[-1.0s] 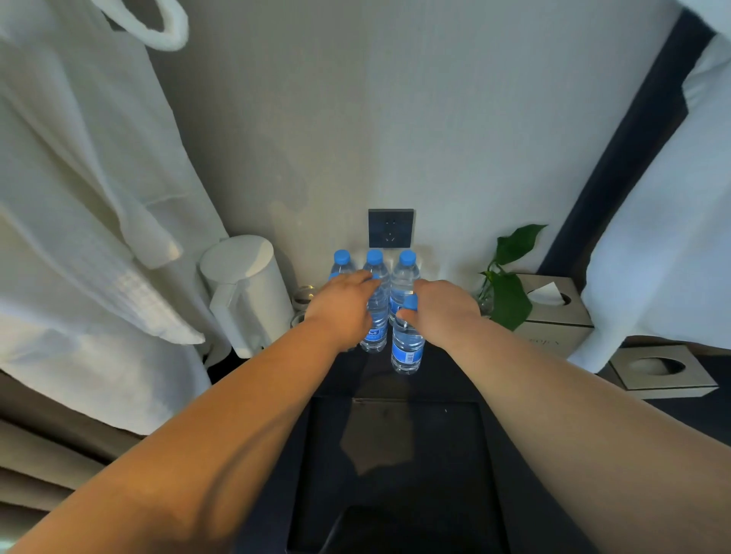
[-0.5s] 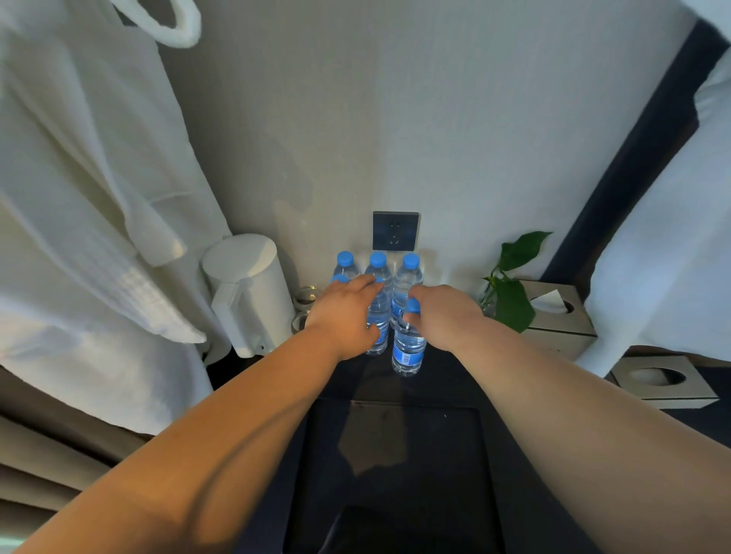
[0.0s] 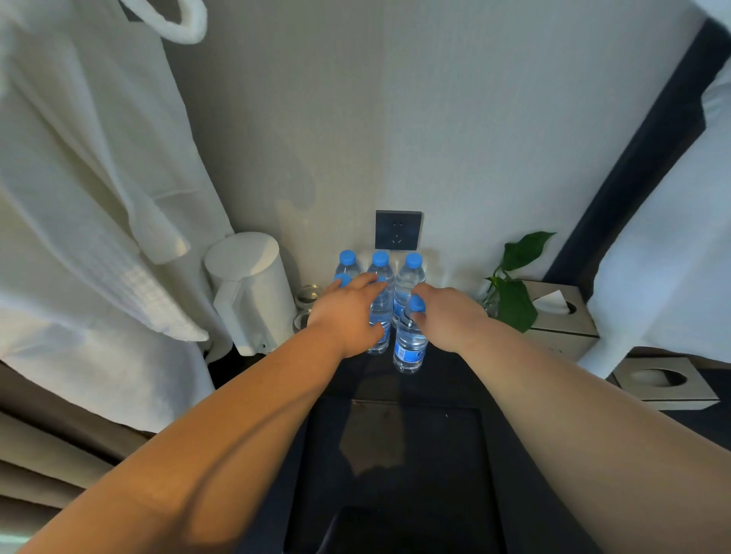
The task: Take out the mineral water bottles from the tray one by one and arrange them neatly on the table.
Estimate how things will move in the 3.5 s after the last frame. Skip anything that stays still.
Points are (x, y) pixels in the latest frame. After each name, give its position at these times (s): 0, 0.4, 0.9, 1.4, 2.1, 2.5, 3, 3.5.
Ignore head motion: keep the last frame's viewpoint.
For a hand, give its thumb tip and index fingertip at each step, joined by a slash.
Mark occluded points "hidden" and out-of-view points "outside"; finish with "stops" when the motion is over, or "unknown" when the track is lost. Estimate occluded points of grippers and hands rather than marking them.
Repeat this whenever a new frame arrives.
water bottle with blue cap: (411, 339) (415, 335) (414, 334) (410, 332) (406, 321) stops
right hand: (415, 307)/(418, 295) (414, 304)/(424, 289) (408, 303)/(424, 289) (407, 301)/(421, 285) (401, 288)/(414, 273) (402, 288)/(413, 271) (410, 292)/(413, 270) (418, 313)/(425, 279)

